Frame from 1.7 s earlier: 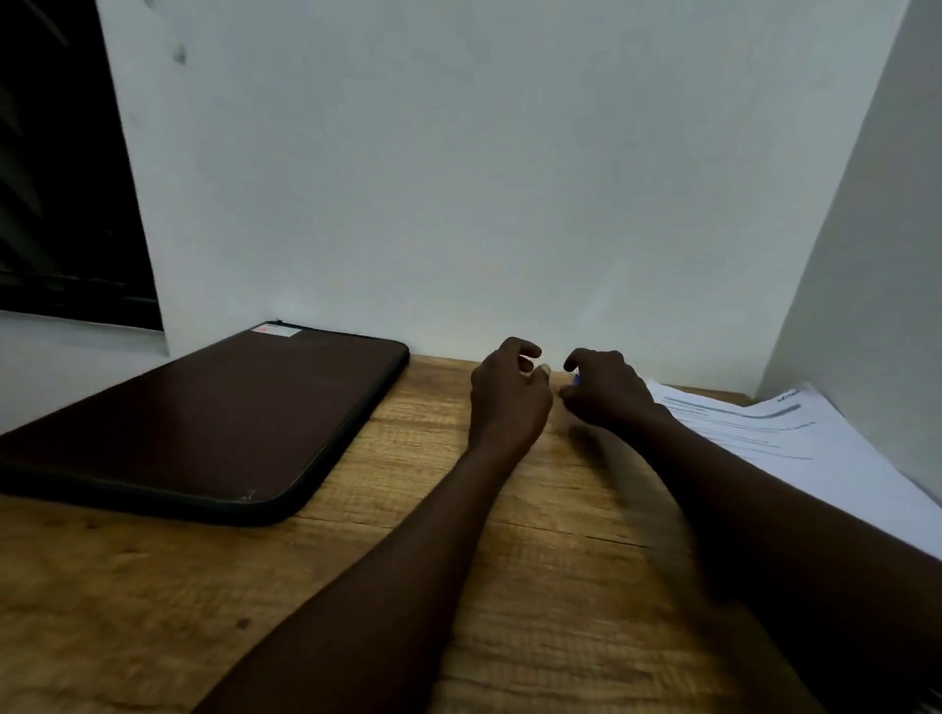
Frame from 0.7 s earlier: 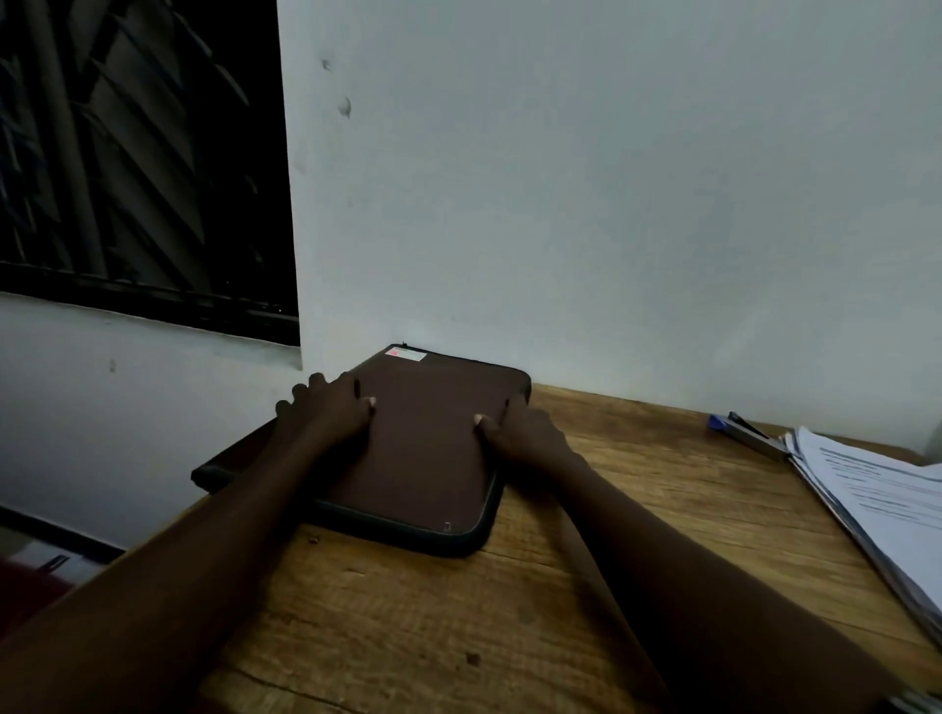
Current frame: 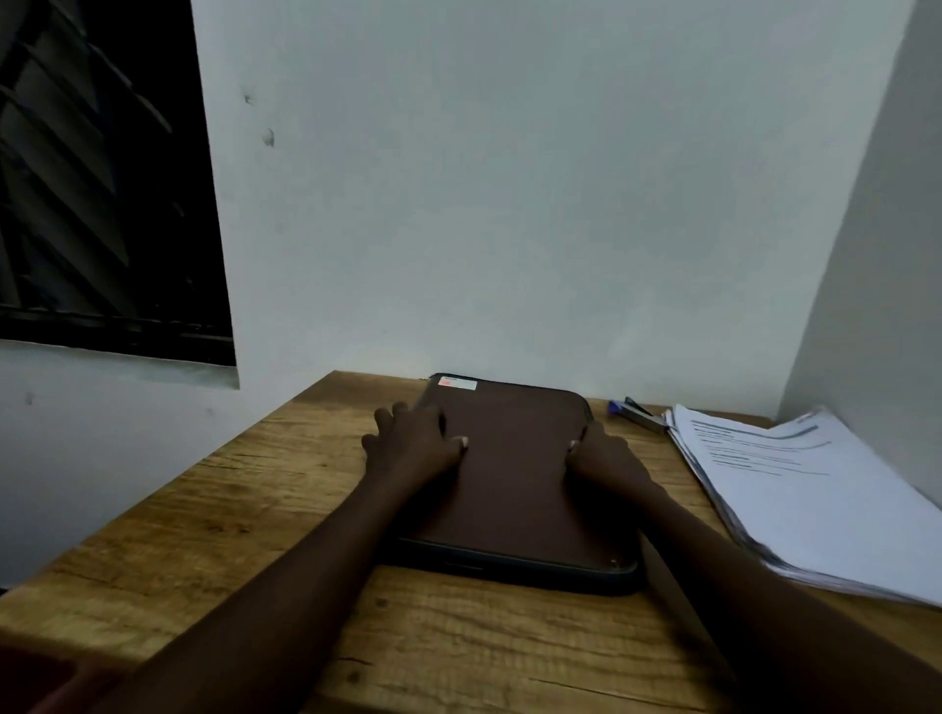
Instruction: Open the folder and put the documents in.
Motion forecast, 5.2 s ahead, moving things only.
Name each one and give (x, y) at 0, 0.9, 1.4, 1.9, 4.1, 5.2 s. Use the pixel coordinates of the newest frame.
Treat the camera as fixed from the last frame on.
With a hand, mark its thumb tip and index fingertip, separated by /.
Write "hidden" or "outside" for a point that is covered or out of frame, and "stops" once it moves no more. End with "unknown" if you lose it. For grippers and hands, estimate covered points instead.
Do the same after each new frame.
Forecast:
brown and black zip folder: (508, 468) (548, 414) (597, 260) (549, 481) (496, 483) (526, 489)
left hand: (466, 435)/(441, 426) (473, 344)/(435, 332) (475, 308)/(437, 256) (449, 462)/(453, 441) (481, 397)/(469, 394) (482, 397)/(468, 399)
right hand: (574, 443)/(586, 437) (598, 355)/(617, 372) (645, 305)/(668, 267) (643, 472)/(609, 464) (468, 390)/(477, 396) (569, 394)/(580, 403)

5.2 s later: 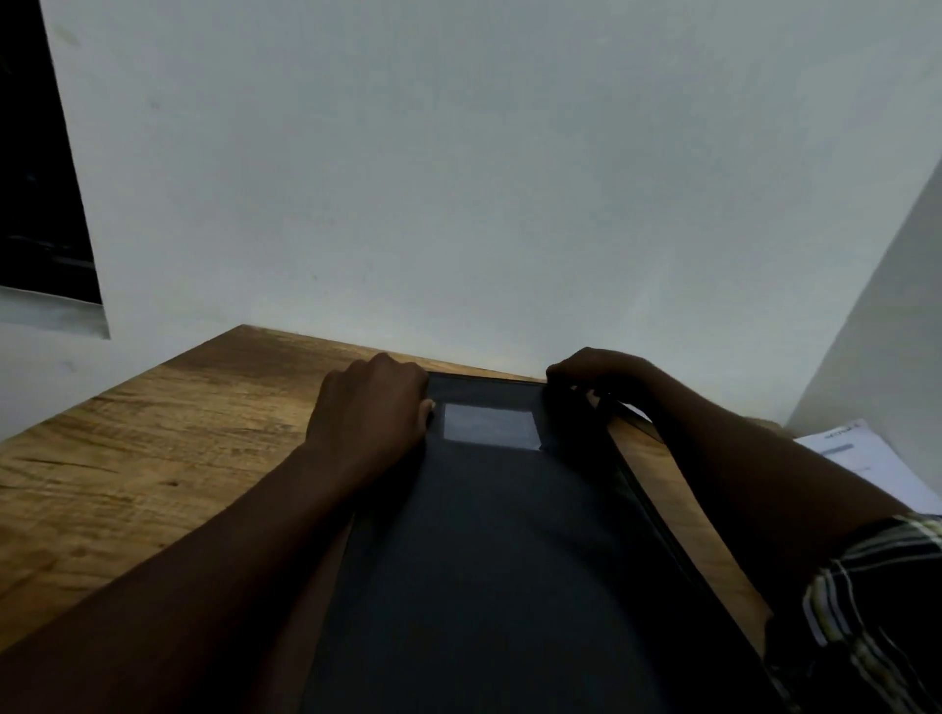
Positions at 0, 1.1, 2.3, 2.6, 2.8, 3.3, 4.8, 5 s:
brown and black zip folder: (493, 545) (503, 546) (515, 565) (520, 600) (520, 604) (478, 591) (509, 587) (512, 633)
left hand: (437, 384)/(417, 385) (435, 387)/(415, 393) (577, 659)/(568, 546) (609, 701)/(561, 581) (587, 662)/(555, 579) (578, 651)/(582, 573) (535, 557)/(555, 557) (546, 529)/(541, 560)
right hand: (551, 381)/(563, 393) (604, 430)/(587, 423) (730, 629)/(736, 629) outside outside outside unknown

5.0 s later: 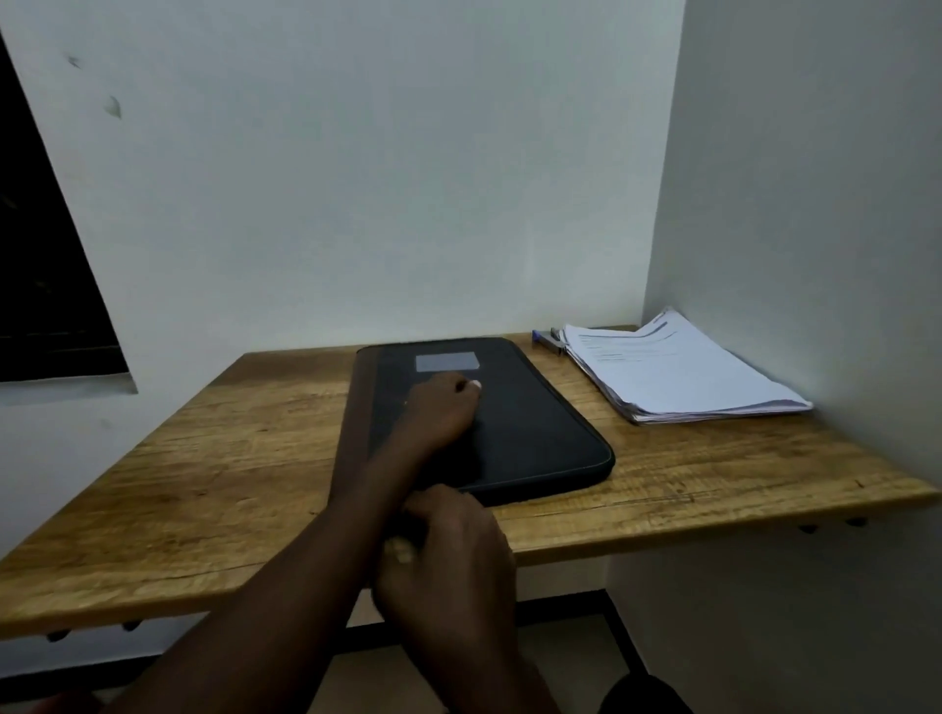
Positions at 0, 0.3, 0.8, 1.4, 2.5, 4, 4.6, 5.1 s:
brown and black zip folder: (464, 412) (460, 420) (465, 428) (489, 436) (351, 440) (342, 429) stops
left hand: (474, 379)/(478, 400) (503, 352)/(491, 366) (439, 359)/(411, 353) (454, 363)/(413, 356) (228, 271)/(243, 245) (424, 374)/(407, 362) (505, 362)/(491, 356) (576, 335)/(573, 328)
right hand: (389, 534)/(392, 518) (523, 406)/(522, 386) (505, 363)/(524, 354) (522, 363)/(558, 381) (322, 240)/(307, 229) (497, 365)/(500, 355) (568, 306)/(566, 297) (637, 341)/(640, 323)

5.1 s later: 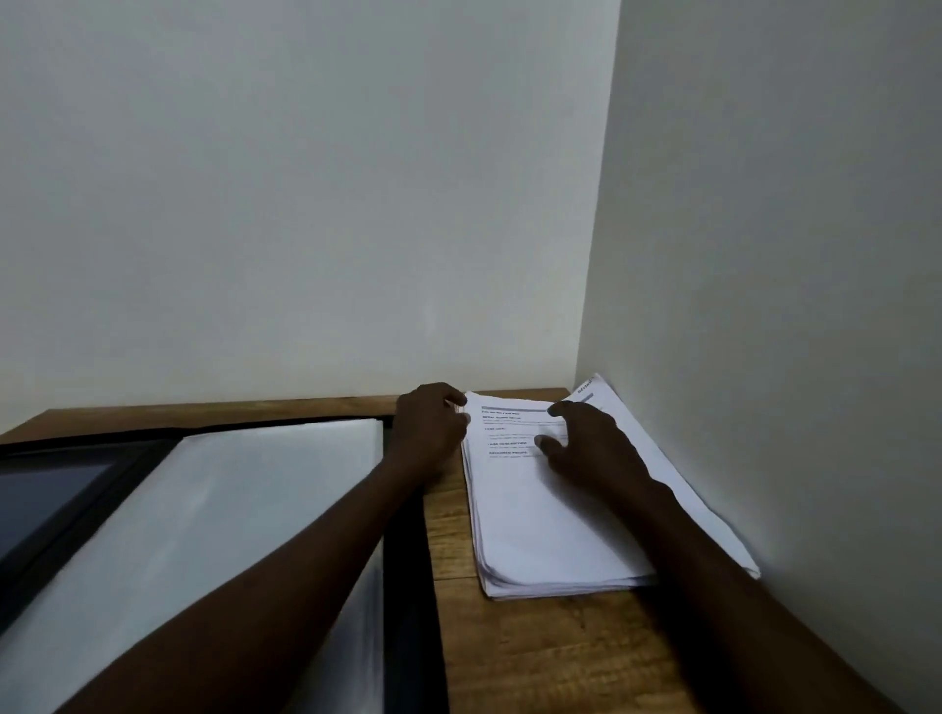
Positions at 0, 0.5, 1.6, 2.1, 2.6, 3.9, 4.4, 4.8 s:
bunch of printed white sheets: (574, 493) (577, 492) (426, 354) (342, 341) (386, 369) (254, 240) (285, 295) (274, 326)
clear plastic sleeve: (221, 545) (221, 545) (221, 545) (221, 545) (282, 554) (268, 542) (266, 550) (256, 554)
left hand: (462, 417)/(462, 404) (478, 401)/(466, 393) (352, 321)/(371, 314) (205, 415)/(219, 413) (287, 435)/(277, 424) (275, 438)/(298, 425) (278, 427)/(264, 430) (210, 438)/(203, 437)
right hand: (538, 431)/(550, 402) (547, 417)/(547, 394) (499, 321)/(494, 318) (382, 361)/(389, 368) (419, 398)/(415, 398) (334, 266)/(351, 249) (355, 305)/(367, 291) (344, 321)/(349, 308)

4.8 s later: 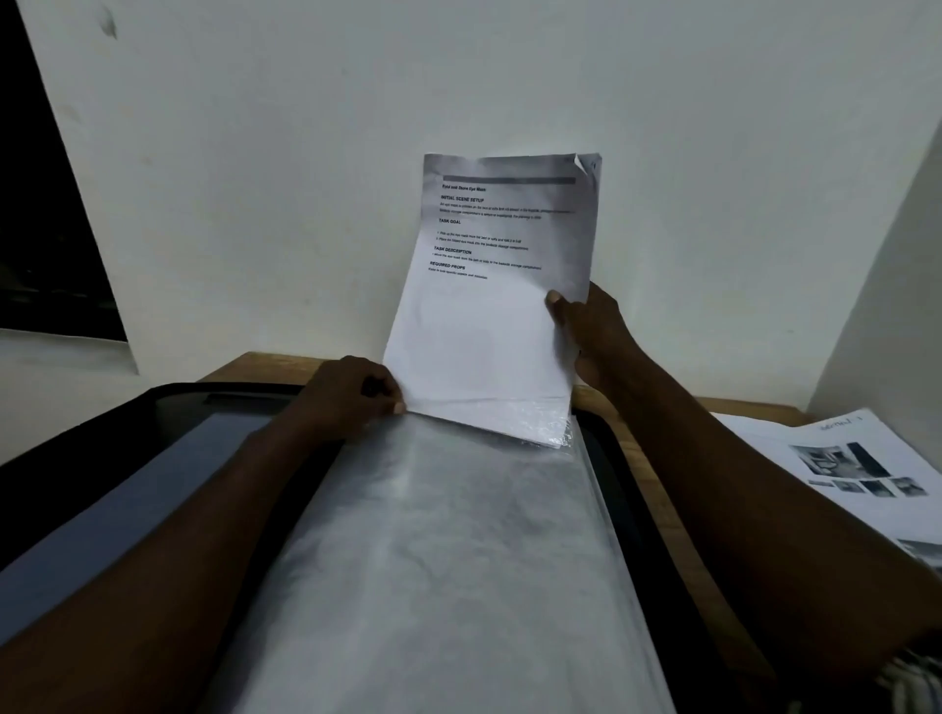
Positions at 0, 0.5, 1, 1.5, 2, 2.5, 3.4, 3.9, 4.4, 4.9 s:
bunch of printed white sheets: (493, 294) (492, 298) (490, 314) (485, 302) (487, 305) (477, 307) (482, 362) (482, 378) (467, 404) (465, 442)
clear plastic sleeve: (456, 552) (454, 547) (452, 551) (457, 555) (456, 555) (455, 555) (462, 527) (452, 537) (438, 546) (452, 541)
left hand: (400, 407)/(395, 405) (384, 394)/(385, 398) (393, 399)/(389, 401) (414, 423)/(399, 414) (374, 399)/(377, 403) (367, 388)/(384, 391) (475, 422)/(457, 413) (474, 421)/(480, 403) (433, 411)/(422, 408) (504, 407)/(490, 403)
right hand: (549, 295)/(554, 279) (545, 294)/(544, 280) (522, 348)/(516, 332) (527, 349)/(533, 322) (529, 355)/(530, 332) (528, 344)/(529, 330) (555, 347)/(545, 342) (546, 365)/(546, 358) (530, 393)/(533, 387) (542, 396)/(544, 393)

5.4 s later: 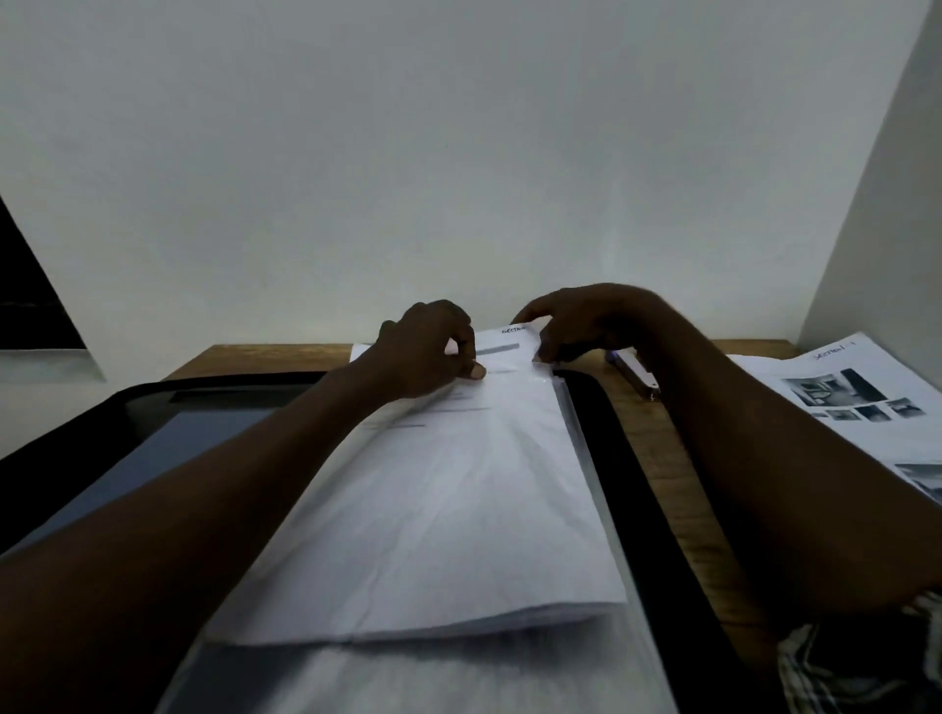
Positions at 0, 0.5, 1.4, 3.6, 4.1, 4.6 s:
bunch of printed white sheets: (442, 464) (441, 492) (449, 517) outside (66, 609) (65, 601)
clear plastic sleeve: (442, 515) (442, 514) (450, 517) outside (60, 619) (59, 610)
left hand: (481, 374)/(470, 370) (489, 382)/(475, 377) (495, 375)/(484, 375) outside (131, 443)/(134, 393) (149, 458)/(153, 428)
right hand: (542, 360)/(511, 334) (522, 350)/(510, 348) (524, 378)/(515, 377) (7, 628)/(116, 564) (80, 560)/(155, 472) (91, 534)/(181, 443)

